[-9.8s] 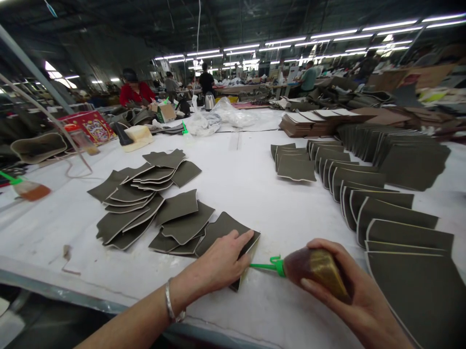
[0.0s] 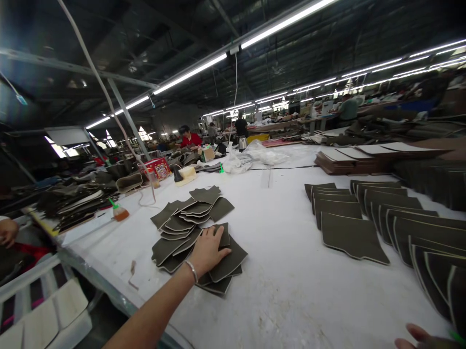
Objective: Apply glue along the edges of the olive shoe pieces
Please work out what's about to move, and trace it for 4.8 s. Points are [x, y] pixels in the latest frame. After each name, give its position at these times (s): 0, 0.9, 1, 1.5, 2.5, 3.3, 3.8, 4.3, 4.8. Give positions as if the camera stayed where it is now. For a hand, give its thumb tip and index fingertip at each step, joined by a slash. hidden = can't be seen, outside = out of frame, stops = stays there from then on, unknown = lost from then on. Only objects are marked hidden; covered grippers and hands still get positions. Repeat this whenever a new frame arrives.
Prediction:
glue bottle with green nozzle: hidden hidden outside outside outside [356, 329] [353, 327] [361, 334] [356, 344]
olive shoe piece: [224, 254] [280, 327] [282, 338] [303, 339] [259, 294] [256, 289] stops
left hand: [227, 247]/[223, 229] [270, 293]/[286, 290] [277, 298]/[293, 303] outside/[319, 329] [278, 320]/[283, 310] [274, 303]/[293, 300] [279, 305]/[295, 297] [281, 308]/[295, 299] [279, 307]/[295, 294]

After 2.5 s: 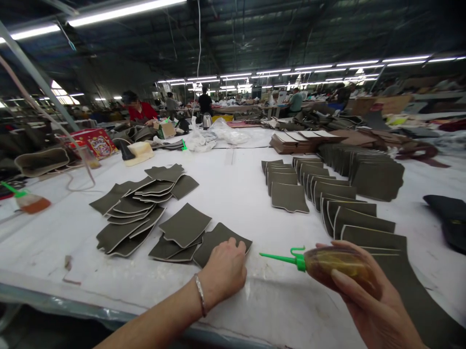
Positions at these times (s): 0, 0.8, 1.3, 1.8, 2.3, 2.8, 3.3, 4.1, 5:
glue bottle with green nozzle: [336, 269] [289, 252] [288, 252] [292, 255] [288, 262] [285, 272] [286, 274] [294, 265] [291, 265]
left hand: [237, 265]/[241, 257] [234, 254]/[249, 248] [239, 254]/[250, 246] [240, 256]/[250, 247] [238, 256]/[250, 244] stops
right hand: [331, 269]/[334, 244] [279, 255]/[287, 233] [277, 255]/[284, 236] [281, 254]/[288, 235] [282, 260]/[288, 241] [278, 268]/[283, 250] [278, 275]/[283, 255] [288, 268]/[293, 249] [286, 265]/[292, 245]

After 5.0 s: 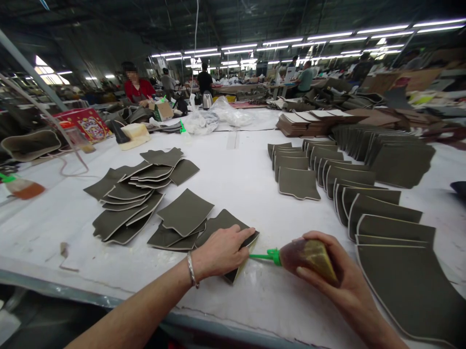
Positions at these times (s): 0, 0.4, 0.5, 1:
glue bottle with green nozzle: [307, 259] [312, 251] [316, 246] [314, 250]
right hand: [301, 259]/[308, 238] [306, 253]/[314, 233] [308, 251]/[317, 231] [306, 249]/[316, 231]

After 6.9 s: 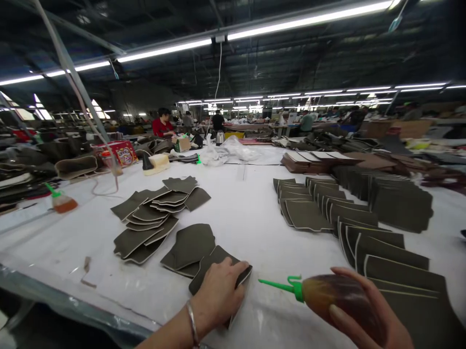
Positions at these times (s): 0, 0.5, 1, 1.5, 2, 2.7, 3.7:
glue bottle with green nozzle: hidden [295, 284] [291, 280] [292, 279] [293, 285] [292, 295] [301, 291]

